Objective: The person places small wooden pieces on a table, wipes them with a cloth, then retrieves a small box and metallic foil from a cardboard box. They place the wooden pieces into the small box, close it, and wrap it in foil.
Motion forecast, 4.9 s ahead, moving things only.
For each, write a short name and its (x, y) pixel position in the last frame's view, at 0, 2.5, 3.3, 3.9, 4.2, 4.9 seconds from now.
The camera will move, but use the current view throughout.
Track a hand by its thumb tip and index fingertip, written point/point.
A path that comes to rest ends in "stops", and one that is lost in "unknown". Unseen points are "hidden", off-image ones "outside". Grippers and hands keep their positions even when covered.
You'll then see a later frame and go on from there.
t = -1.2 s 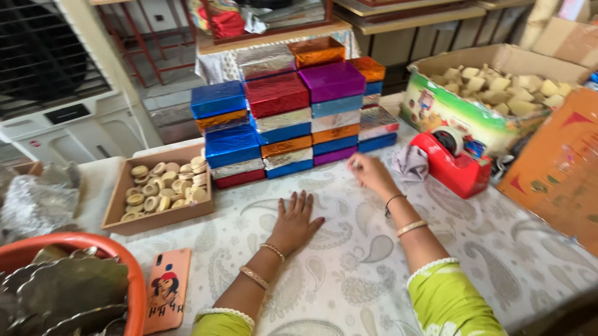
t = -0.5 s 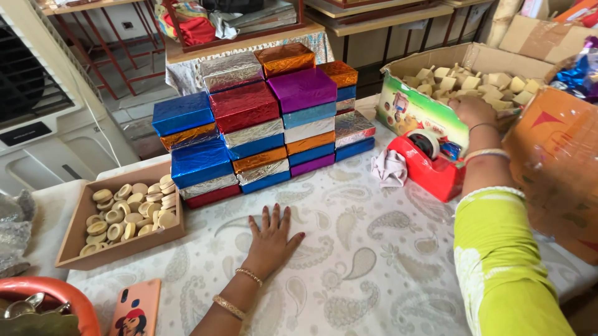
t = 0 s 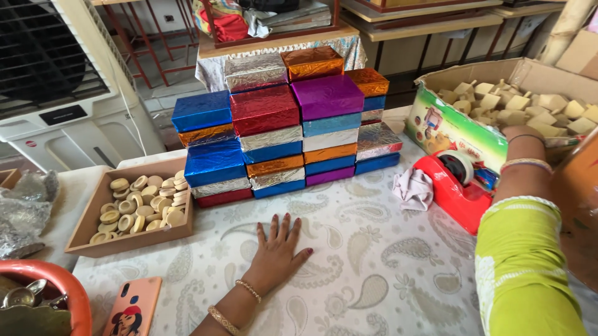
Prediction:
wooden block with peg: hidden hidden (504, 119) (349, 179) (309, 225) (295, 226)
wooden block with peg: hidden hidden (517, 83) (344, 144) (300, 198) (307, 195)
right hand: (484, 137)/(483, 125) (519, 119)/(532, 126) (496, 91)/(523, 81) (343, 144)/(352, 137) (299, 192)/(303, 192) (312, 179)/(304, 183)

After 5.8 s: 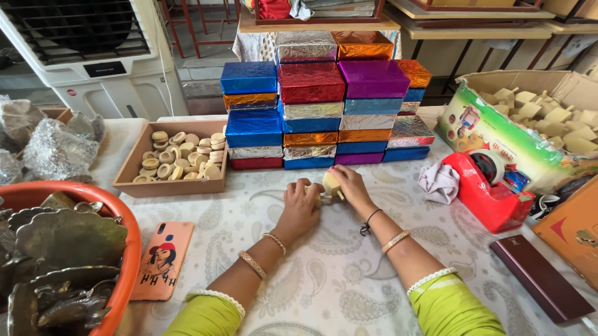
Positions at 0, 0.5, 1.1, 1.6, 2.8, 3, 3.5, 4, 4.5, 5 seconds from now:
wooden block with peg: (324, 198) (314, 201) (302, 204) stops
wooden block with peg: (333, 182) (331, 193) (331, 202) stops
small round wooden piece: hidden hidden hidden hidden hidden hidden hidden hidden (214, 146) (283, 196)
left hand: (317, 210)/(321, 189) (314, 207)/(320, 198) (216, 161)/(208, 154) (200, 166)/(202, 161) (186, 169)/(165, 174) (162, 169)/(149, 158) (168, 165)/(162, 156) (163, 164)/(149, 157) (214, 147)/(210, 143) (278, 192)/(280, 189)
right hand: (333, 168)/(330, 173) (327, 175)/(332, 184) (327, 175)/(332, 186) (325, 179)/(332, 188) (324, 180)/(334, 190) (324, 180)/(333, 190) (322, 182)/(331, 192) (321, 183)/(330, 193) (319, 181)/(328, 191) (321, 181)/(328, 188)

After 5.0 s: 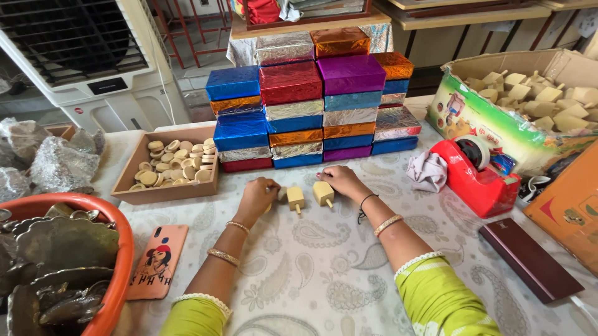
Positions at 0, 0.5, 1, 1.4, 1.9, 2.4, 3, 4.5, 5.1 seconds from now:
small round wooden piece: (281, 192) (283, 195) (280, 184) (278, 186) (281, 182) (284, 177) hidden (277, 197) hidden
wooden ring disc: (267, 207) (267, 206) (267, 206) (267, 206) (267, 206) (267, 206) (267, 206) (267, 206) (280, 174)
pale lilac cloth: (427, 171) (427, 171) (393, 172) (295, 175) (313, 171) (290, 165) (285, 167) (326, 164) (292, 171)
left hand: (276, 189)/(278, 185) (277, 192)/(279, 187) (284, 196)/(282, 177) (287, 186)/(288, 174) (314, 213)/(311, 197) (286, 166)/(291, 169) (284, 169)/(292, 165) (276, 190)/(278, 183) (285, 191)/(275, 172)
right hand: (317, 175)/(326, 182) (385, 160)/(398, 151) (380, 153)/(379, 148) (298, 172)/(298, 159) (320, 165)/(323, 157) (300, 167)/(299, 157) (295, 182)/(291, 166) (329, 159)/(328, 147) (288, 177)/(289, 165)

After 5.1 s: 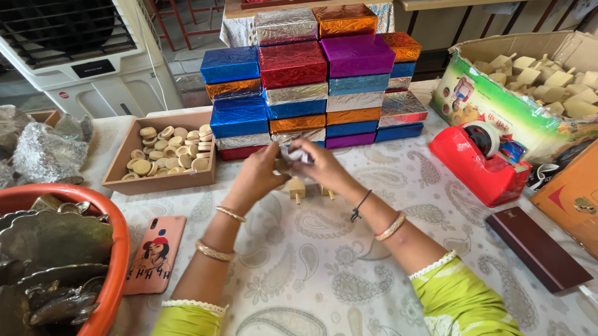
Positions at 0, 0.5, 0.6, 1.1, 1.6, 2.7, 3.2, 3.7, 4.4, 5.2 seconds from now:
wooden ring disc: (282, 161) (294, 163) (294, 164) (278, 181) (267, 195) (272, 198) stops
pale lilac cloth: (298, 157) (305, 153) (304, 155) (300, 167) (352, 144) hidden hidden hidden (435, 148) (435, 148)
left hand: (287, 178)/(277, 158) (302, 172)/(291, 154) (303, 172)/(290, 154) (294, 171)/(283, 155) (274, 206)/(261, 186) (377, 245)/(367, 240) (376, 243)/(369, 240) (375, 246)/(371, 244) (374, 246)/(370, 244) (370, 241)/(369, 240)
right hand: (291, 164)/(291, 151) (304, 166)/(297, 148) (303, 163)/(298, 148) (299, 166)/(299, 162) (353, 153)/(349, 142) (426, 134)/(425, 124) (420, 122)/(421, 122) (409, 123)/(412, 119) (422, 317)/(419, 309) outside

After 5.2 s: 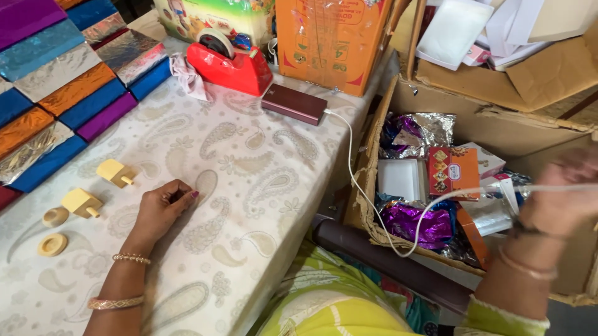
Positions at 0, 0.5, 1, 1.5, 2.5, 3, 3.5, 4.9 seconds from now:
small orange and red box: (453, 173) (454, 172) (480, 238) (432, 266) (218, 161) (216, 166) stops
small foil scrap: hidden hidden hidden hidden (248, 141) (248, 141) (260, 140) hidden
white charging cable: (402, 254) (402, 254) (402, 254) (402, 254) (368, 154) (356, 245) stops
left hand: (194, 196)/(193, 196) (196, 198)/(195, 197) (195, 197)/(194, 198) (215, 198)/(212, 202) (173, 166)/(179, 156) (164, 174)/(179, 165) (167, 177)/(181, 169) (164, 174)/(171, 174)
right hand: outside (454, 164)/(469, 155) (485, 224)/(455, 191) (457, 264)/(399, 241) (374, 139)/(373, 114) (318, 117)/(310, 107) (267, 142)/(261, 128) (379, 89)/(379, 76)

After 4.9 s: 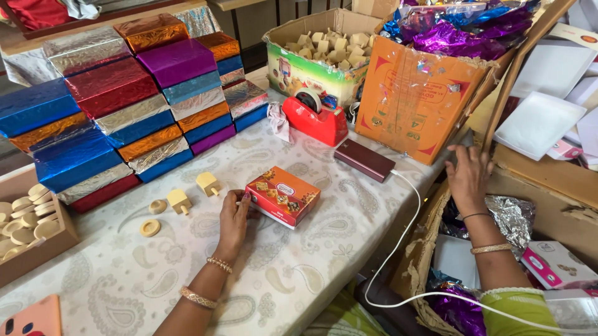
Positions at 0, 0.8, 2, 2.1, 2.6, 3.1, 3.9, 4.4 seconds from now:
purple and silver foil sheet: (500, 219) (500, 219) (500, 219) (500, 219) (500, 219) (480, 207) (488, 200) (494, 181)
left hand: (246, 195)/(249, 196) (267, 172)/(268, 166) (350, 124)/(354, 115) (349, 134)/(352, 125) (367, 171)/(369, 165) (386, 197)/(389, 192) (397, 222)/(403, 218) (443, 214)/(448, 188)
right hand: (449, 163)/(451, 151) (442, 24)/(450, 13) (496, 48)/(507, 41) (508, 82)/(507, 85) (474, 227)/(473, 209) (495, 192)/(504, 193) (489, 189)/(486, 182) (488, 186)/(489, 182)

